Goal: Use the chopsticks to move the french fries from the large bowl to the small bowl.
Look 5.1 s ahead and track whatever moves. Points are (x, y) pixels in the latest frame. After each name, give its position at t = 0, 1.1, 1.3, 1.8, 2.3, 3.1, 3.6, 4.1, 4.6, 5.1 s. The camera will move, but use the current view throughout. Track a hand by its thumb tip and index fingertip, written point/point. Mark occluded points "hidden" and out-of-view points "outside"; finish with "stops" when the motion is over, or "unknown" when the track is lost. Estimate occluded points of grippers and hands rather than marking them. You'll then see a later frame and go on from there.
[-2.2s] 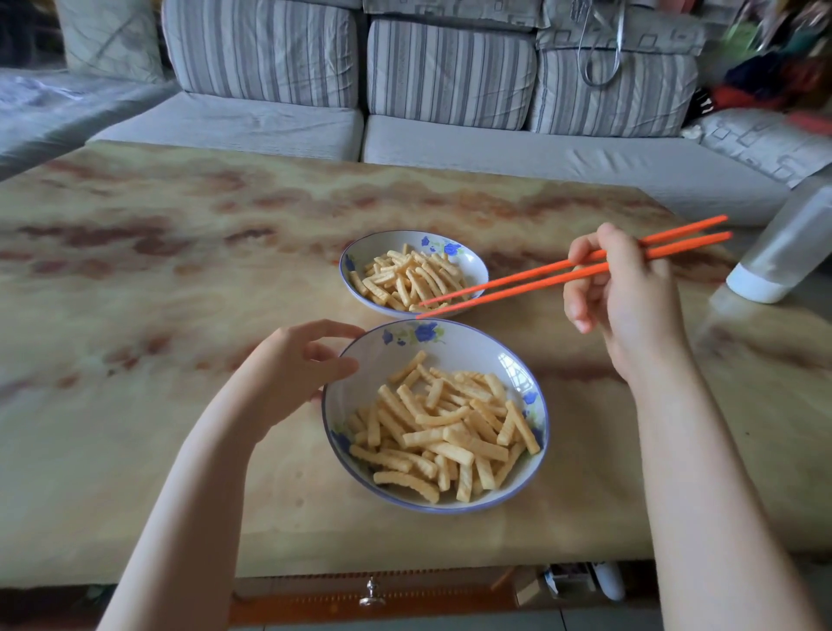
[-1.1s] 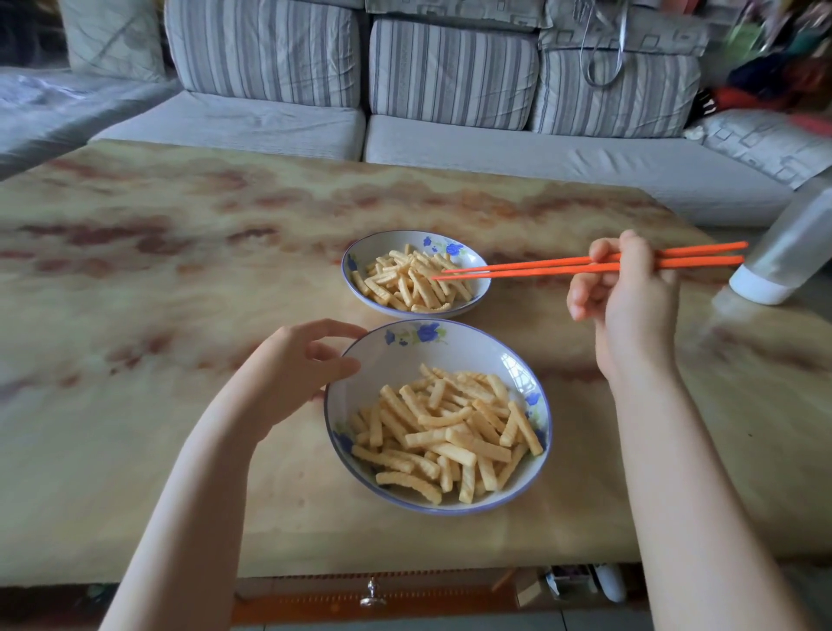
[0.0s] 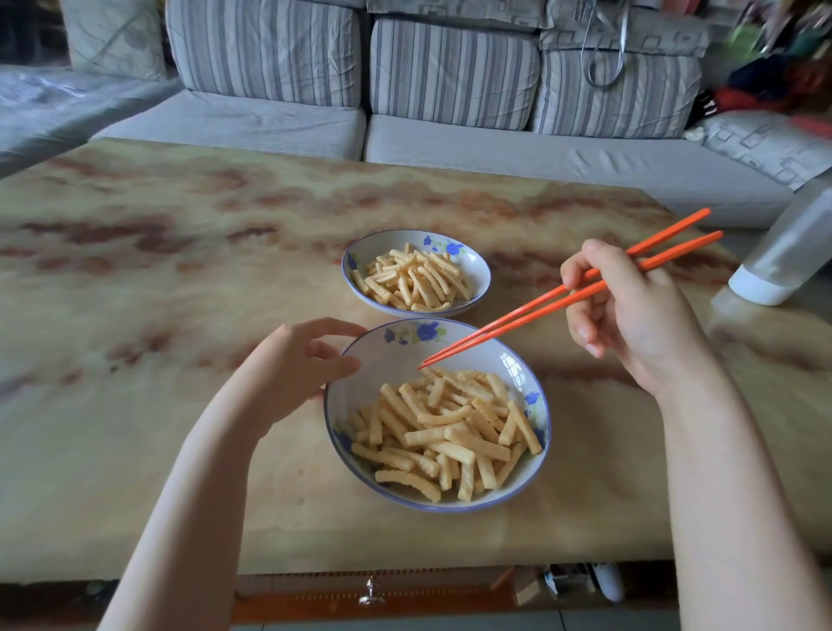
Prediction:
pair of orange chopsticks: (569, 294) (547, 257) (508, 263) (557, 275) (595, 295) (553, 250) (514, 249) (592, 273) (622, 289) (597, 259)
french fry: (429, 373) (401, 258) hidden hidden hidden hidden hidden hidden hidden hidden
french fry: hidden hidden hidden (458, 370) (458, 370) (410, 258) (378, 257) hidden hidden hidden
french fry: hidden hidden hidden hidden hidden (477, 367) (477, 367) (477, 367) (476, 370) (427, 287)
right hand: (588, 243)/(570, 286) (577, 232)/(552, 252) (535, 238)/(504, 262) (582, 228)/(559, 266) (609, 244)/(591, 286) (580, 227)/(554, 248) (538, 227)/(511, 250) (610, 228)/(587, 269) (627, 243)/(613, 287) (627, 228)/(607, 252)

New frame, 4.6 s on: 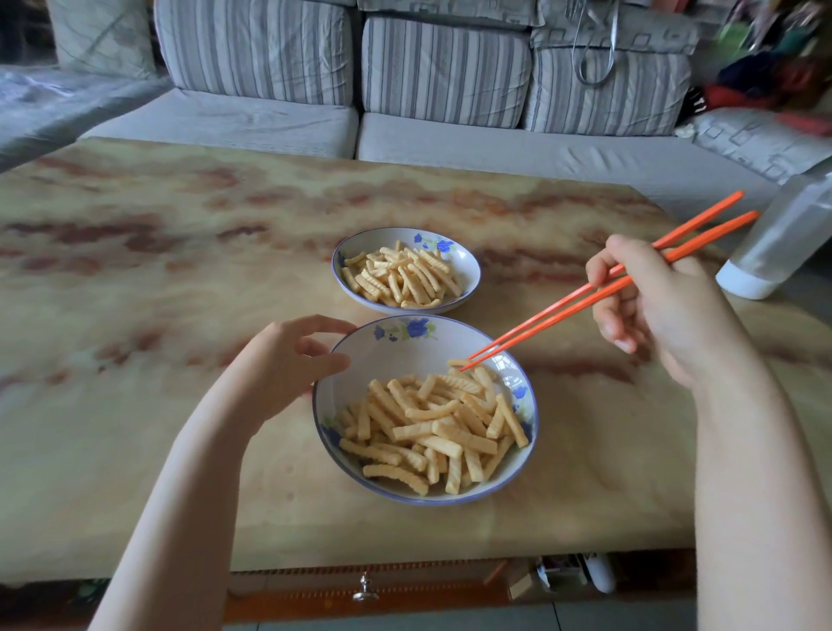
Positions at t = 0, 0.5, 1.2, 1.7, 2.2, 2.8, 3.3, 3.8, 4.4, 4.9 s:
pair of orange chopsticks: (606, 284) (582, 254) (539, 239) (538, 288) (532, 300) (535, 271) (499, 247) (518, 240) (534, 292) (544, 277)
french fry: (464, 366) (416, 283) hidden hidden hidden hidden hidden hidden hidden hidden
french fry: (387, 401) (387, 401) (387, 401) (387, 401) (386, 403) (387, 303) (375, 256) hidden hidden hidden
french fry: hidden hidden hidden hidden hidden hidden (408, 398) (408, 398) (408, 398) (389, 338)
right hand: (611, 238)/(597, 282) (611, 224)/(591, 247) (565, 215)/(535, 237) (569, 229)/(556, 274) (552, 238)/(544, 286) (572, 236)/(561, 260) (529, 226)/(500, 247) (540, 208)/(512, 239) (548, 240)/(534, 284) (570, 230)/(554, 267)

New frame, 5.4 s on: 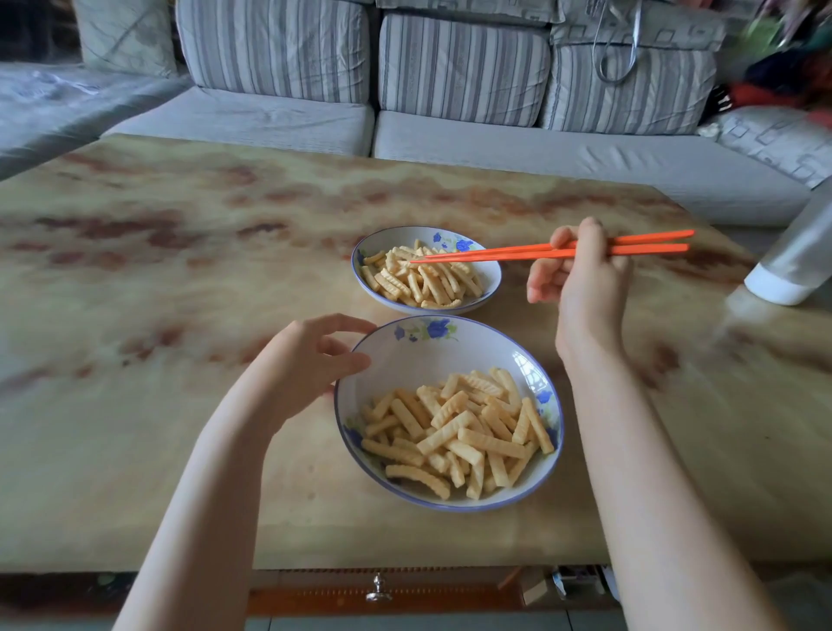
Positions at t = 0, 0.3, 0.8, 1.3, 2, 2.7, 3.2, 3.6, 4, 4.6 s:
pair of orange chopsticks: (551, 251) (524, 252) (564, 279) (517, 311) (578, 258) (554, 254) (520, 303) (504, 311) (545, 286) (558, 261)
french fry: hidden (405, 418) (405, 418) (402, 407) (418, 268) hidden hidden hidden hidden hidden
french fry: hidden hidden hidden hidden hidden hidden (381, 420) (381, 420) (389, 362) (416, 275)
right hand: (582, 225)/(552, 248) (552, 221)/(521, 250) (597, 224)/(577, 267) (536, 250)/(523, 295) (610, 227)/(590, 251) (584, 217)/(553, 248) (541, 241)/(529, 288) (521, 247)/(515, 296) (575, 230)/(561, 274) (587, 233)/(556, 258)

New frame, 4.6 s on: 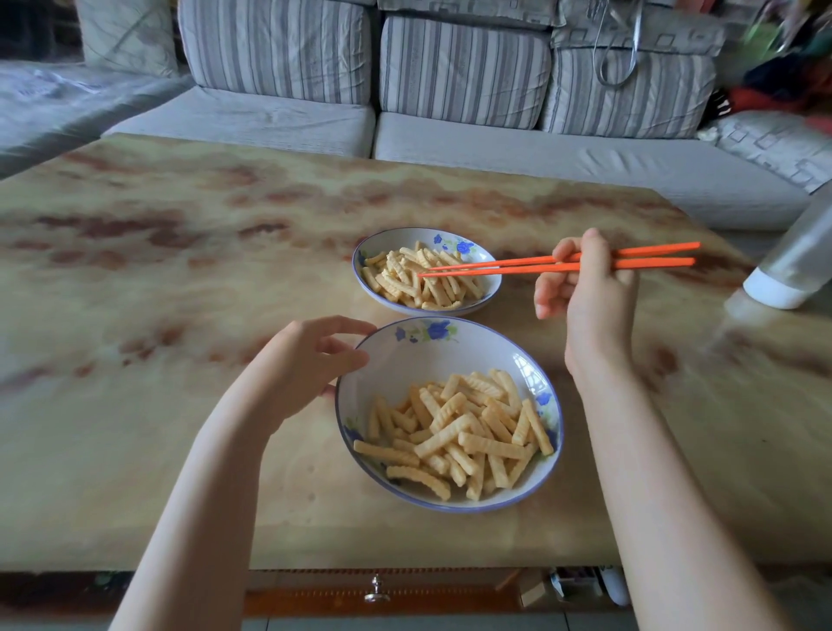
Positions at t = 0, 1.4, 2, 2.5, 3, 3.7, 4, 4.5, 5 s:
pair of orange chopsticks: (559, 264) (497, 319) (577, 264) (568, 263) (540, 303) (514, 319) (541, 282) (554, 258) (547, 253)
french fry: (373, 423) (374, 407) (421, 270) hidden hidden hidden hidden hidden hidden
french fry: (385, 453) (385, 453) (385, 453) (385, 453) (385, 453) (385, 425) (392, 334) (424, 257) hidden
right hand: (588, 236)/(557, 261) (520, 254)/(513, 302) (613, 240)/(601, 256) (598, 239)/(566, 261) (572, 236)/(560, 283) (540, 249)/(538, 298) (584, 234)/(573, 266) (584, 243)/(558, 256) (580, 229)/(551, 252)

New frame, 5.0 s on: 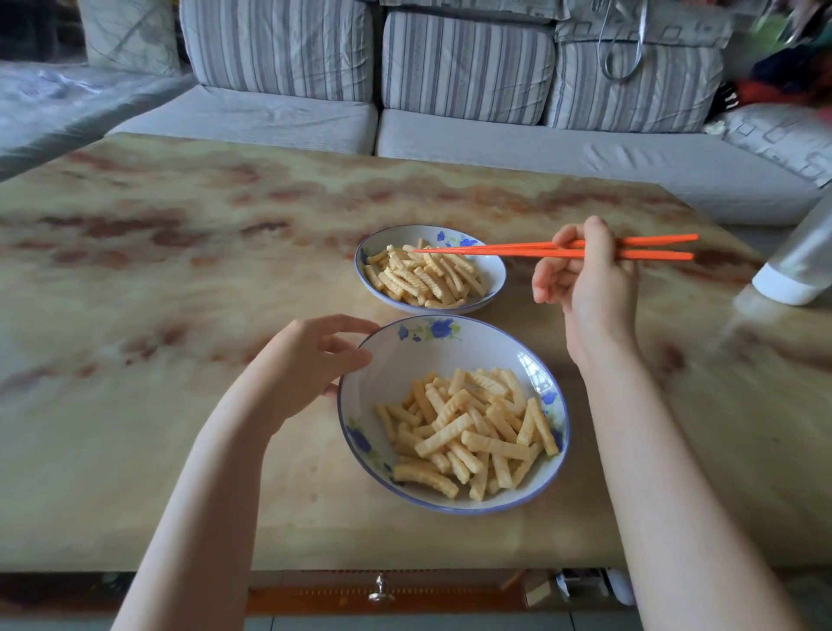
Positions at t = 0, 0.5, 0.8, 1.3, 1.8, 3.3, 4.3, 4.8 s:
pair of orange chopsticks: (553, 250) (544, 293) (521, 313) (535, 292) (570, 252) (573, 251) (561, 290) (553, 282)
french fry: (386, 423) (386, 423) (384, 423) (376, 362) (430, 256) hidden hidden hidden
french fry: hidden hidden hidden hidden hidden hidden (435, 402) (411, 358)
french fry: hidden hidden hidden hidden hidden hidden (422, 399) (397, 368)
right hand: (587, 224)/(557, 248) (566, 226)/(555, 279) (530, 245)/(528, 301) (561, 230)/(553, 275) (599, 229)/(572, 249) (598, 212)/(573, 245) (576, 231)/(568, 274) (577, 228)/(568, 269)

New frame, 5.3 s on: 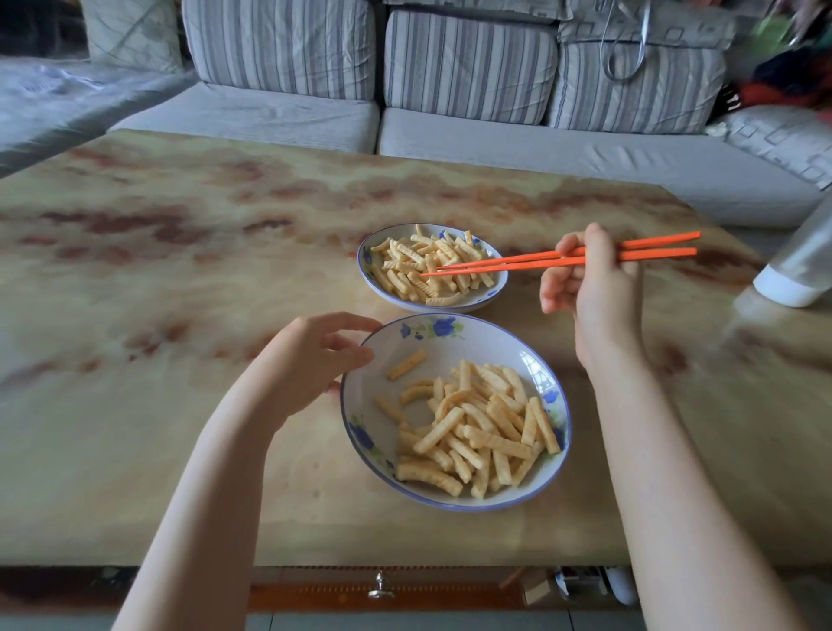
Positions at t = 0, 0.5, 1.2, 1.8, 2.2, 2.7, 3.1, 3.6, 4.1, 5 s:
pair of orange chopsticks: (562, 260) (567, 271) (557, 285) (565, 269) (592, 258) (559, 295) (557, 284) (584, 258) (547, 267) (562, 296)
french fry: (406, 364) (406, 364) (400, 345) (430, 277) hidden hidden hidden hidden hidden hidden
french fry: (416, 393) (416, 393) (416, 393) (416, 393) (416, 393) (416, 392) (406, 353) (435, 269) hidden hidden
right hand: (588, 232)/(560, 255) (595, 224)/(574, 260) (585, 235)/(570, 272) (594, 240)/(564, 265) (624, 223)/(595, 252) (574, 236)/(561, 283) (581, 228)/(569, 272) (618, 230)/(588, 253) (579, 239)/(545, 264) (580, 242)/(567, 285)

